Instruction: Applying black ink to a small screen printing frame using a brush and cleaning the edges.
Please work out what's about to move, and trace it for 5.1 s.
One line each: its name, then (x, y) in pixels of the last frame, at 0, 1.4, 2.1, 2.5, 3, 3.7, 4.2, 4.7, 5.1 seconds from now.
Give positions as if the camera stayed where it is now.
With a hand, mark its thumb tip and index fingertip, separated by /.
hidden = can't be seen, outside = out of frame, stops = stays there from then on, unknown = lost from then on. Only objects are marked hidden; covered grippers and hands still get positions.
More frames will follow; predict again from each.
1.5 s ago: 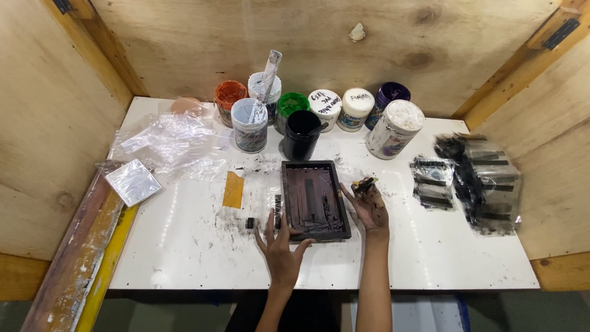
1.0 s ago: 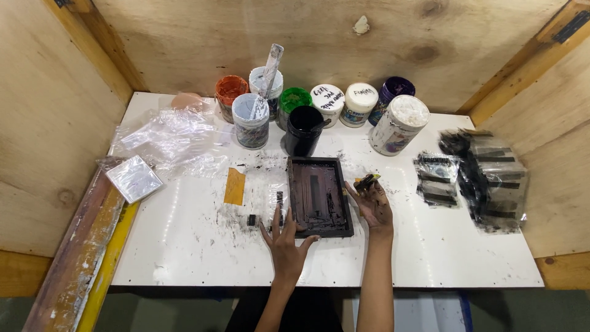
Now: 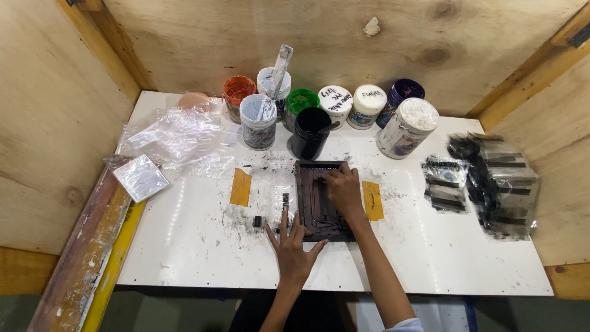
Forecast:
small yellow squeegee: (324, 178) (323, 203) (320, 183) (318, 197) (319, 216) (330, 177) (319, 186) (319, 207) (320, 226)
right hand: (332, 182)/(322, 174) (333, 202)/(328, 195) (330, 186)/(321, 179) (330, 201)/(321, 195) (331, 220)/(323, 213) (336, 178)/(338, 171) (329, 188)/(322, 180) (335, 213)/(323, 204) (336, 230)/(325, 220)

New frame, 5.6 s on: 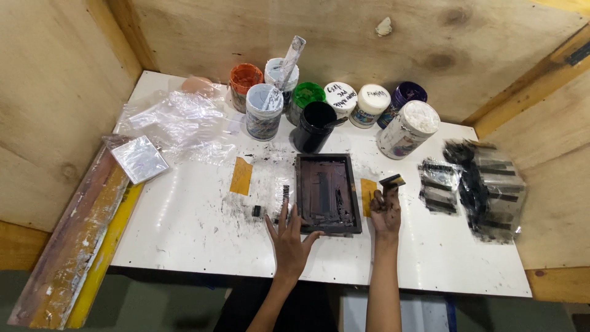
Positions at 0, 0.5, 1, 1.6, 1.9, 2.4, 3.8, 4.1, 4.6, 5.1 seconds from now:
black screen printing frame: (327, 194) (327, 194) (328, 195) (334, 191) (343, 191) (340, 192) stops
small yellow squeegee: (392, 182) (387, 185) (367, 188) (366, 185) (380, 188) (354, 172) (348, 162) stops
clear plastic sheet with black printed stripes: (286, 196) (286, 197) (288, 198) (299, 201) (306, 200) (300, 195) stops
left hand: (324, 233)/(297, 205) (321, 233)/(295, 204) (325, 234)/(313, 224) (341, 235)/(330, 217) (344, 232)/(334, 213) (330, 231)/(325, 220) (326, 231)/(320, 220) (326, 230)/(319, 222) (325, 230)/(319, 222) (325, 230)/(315, 214)
right hand: (389, 189)/(392, 191) (380, 196)/(388, 189) (369, 193)/(369, 185) (370, 190)/(370, 186) (385, 192)/(384, 189) (361, 174)/(362, 167) (356, 163)/(358, 158) (353, 165)/(357, 160) stops

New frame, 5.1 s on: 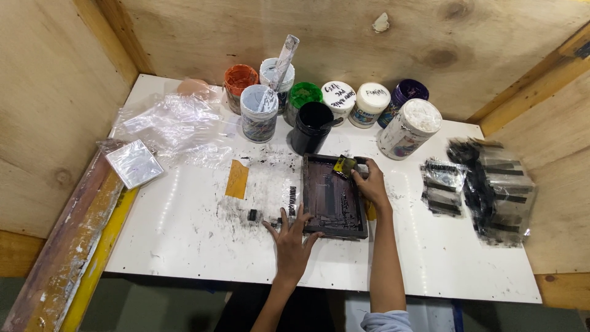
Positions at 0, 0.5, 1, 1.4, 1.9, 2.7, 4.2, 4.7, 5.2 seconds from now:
black screen printing frame: (334, 196) (338, 195) (342, 194) (354, 190) (365, 186) (346, 183) (351, 180) stops
small yellow squeegee: (345, 166) (349, 165) (352, 166) (366, 164) (383, 163) (372, 162) stops
clear plastic sheet with black printed stripes: (294, 199) (297, 199) (302, 201) (314, 206) (281, 223) (281, 223) (301, 199) (445, 179) (448, 185)
left hand: (323, 234)/(312, 218) (322, 232)/(298, 208) (321, 234)/(293, 206) (316, 234)/(289, 207) (253, 225)/(232, 210) (252, 226)/(237, 212) (239, 231)/(232, 216) (243, 233)/(237, 217) (246, 231)/(241, 216)
right hand: (352, 170)/(356, 161) (357, 172)/(360, 161) (359, 172)/(361, 164) (372, 172)/(374, 161) (389, 172)/(391, 161) (379, 168)/(385, 162) (320, 190)/(315, 190) (453, 195)/(452, 196) (460, 204)/(477, 205)

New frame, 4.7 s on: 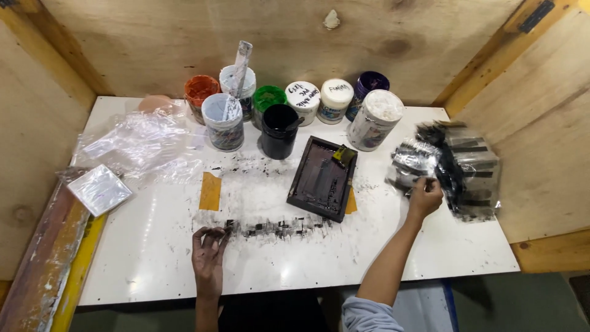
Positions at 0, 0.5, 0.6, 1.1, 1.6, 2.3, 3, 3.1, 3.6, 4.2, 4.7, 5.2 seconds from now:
clear plastic sheet with black printed stripes: (415, 164) (421, 166) (420, 167) (418, 167) (418, 166) (418, 167) (418, 167) (418, 167) (417, 165) (385, 181) stops
silvery stack of plastic sleeves: (99, 190) (99, 190) (99, 190) (99, 190) (99, 190) (99, 190) (99, 190) (99, 190) (99, 190) (99, 190) (94, 195) (107, 171)
left hand: (216, 245)/(209, 229) (219, 243)/(213, 228) (219, 243)/(215, 229) (218, 243)/(213, 229) (219, 243)/(212, 229) (217, 244)/(213, 230) (217, 244)/(213, 230) (217, 244)/(212, 230) (217, 244)/(211, 230) (200, 245)/(193, 232) (111, 207)/(69, 206) (101, 186)/(95, 178)
right hand: (424, 179)/(423, 180) (431, 186)/(447, 185) (432, 188)/(437, 183) (425, 181)/(463, 190) (435, 183)/(465, 187) (428, 174)/(460, 192) (428, 177)/(462, 194) (428, 177)/(460, 192) (427, 176)/(455, 180) (430, 179)/(451, 192) (409, 149)/(427, 153) (416, 152)/(427, 150)

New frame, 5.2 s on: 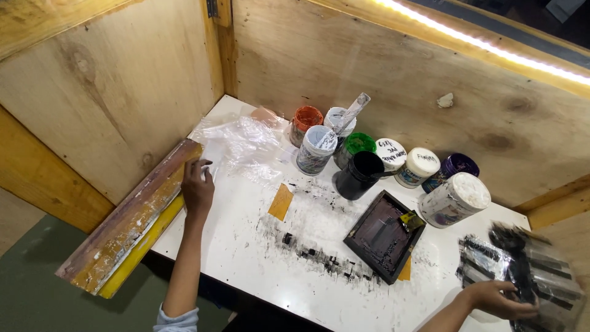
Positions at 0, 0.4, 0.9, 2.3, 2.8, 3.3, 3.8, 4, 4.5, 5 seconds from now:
silvery stack of plastic sleeves: (210, 159) (274, 174) (316, 225) (315, 230) (316, 230) (314, 222) (314, 235) (320, 246) (324, 221) (335, 212)
left hand: (207, 170)/(208, 162) (268, 177)/(259, 163) (308, 218)/(308, 205) (309, 227)/(308, 212) (308, 227)/(308, 210) (306, 218)/(306, 201) (306, 226)/(306, 213) (314, 233)/(309, 224) (305, 210)/(301, 210) (303, 208)/(305, 205)
right hand: (494, 252)/(509, 255) (453, 240)/(456, 237) (349, 231)/(345, 226) (336, 236)/(340, 242) (337, 237)/(340, 234) (356, 223)/(351, 218) (328, 239)/(324, 218) (329, 238)/(334, 220) (352, 231)/(370, 218) (352, 233)/(370, 212)

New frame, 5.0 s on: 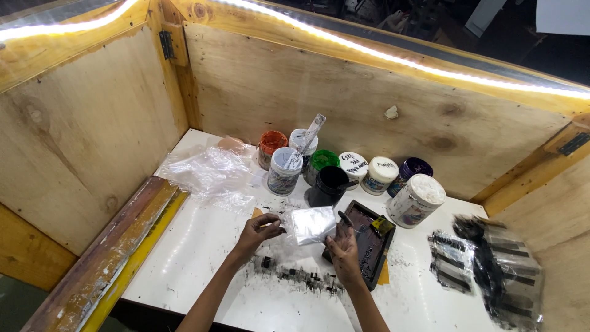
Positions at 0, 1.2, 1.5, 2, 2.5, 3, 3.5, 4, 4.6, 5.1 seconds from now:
silvery stack of plastic sleeves: (313, 225) (306, 231) (305, 230) (302, 224) (302, 232) (320, 226) (331, 222) (364, 217) (369, 214) (305, 233)
blank clear plastic sleeve: hidden hidden hidden hidden (280, 227) (282, 219) (280, 213) (285, 204) (288, 209) (288, 209)
left hand: (279, 224)/(281, 221) (286, 232)/(287, 227) (283, 230)/(282, 222) (277, 222)/(271, 225) (281, 235)/(272, 220) (261, 209)/(259, 209) (237, 202)/(236, 198) (234, 201)/(237, 197) (237, 199)/(235, 192) (285, 246)/(286, 232)
right hand: (329, 241)/(344, 220) (316, 243)/(325, 221) (318, 239)/(325, 222) (329, 235)/(334, 221) (317, 242)/(321, 225) (328, 233)/(329, 227) (343, 230)/(348, 221) (376, 235)/(379, 219) (380, 231)/(380, 222) (317, 244)/(322, 233)

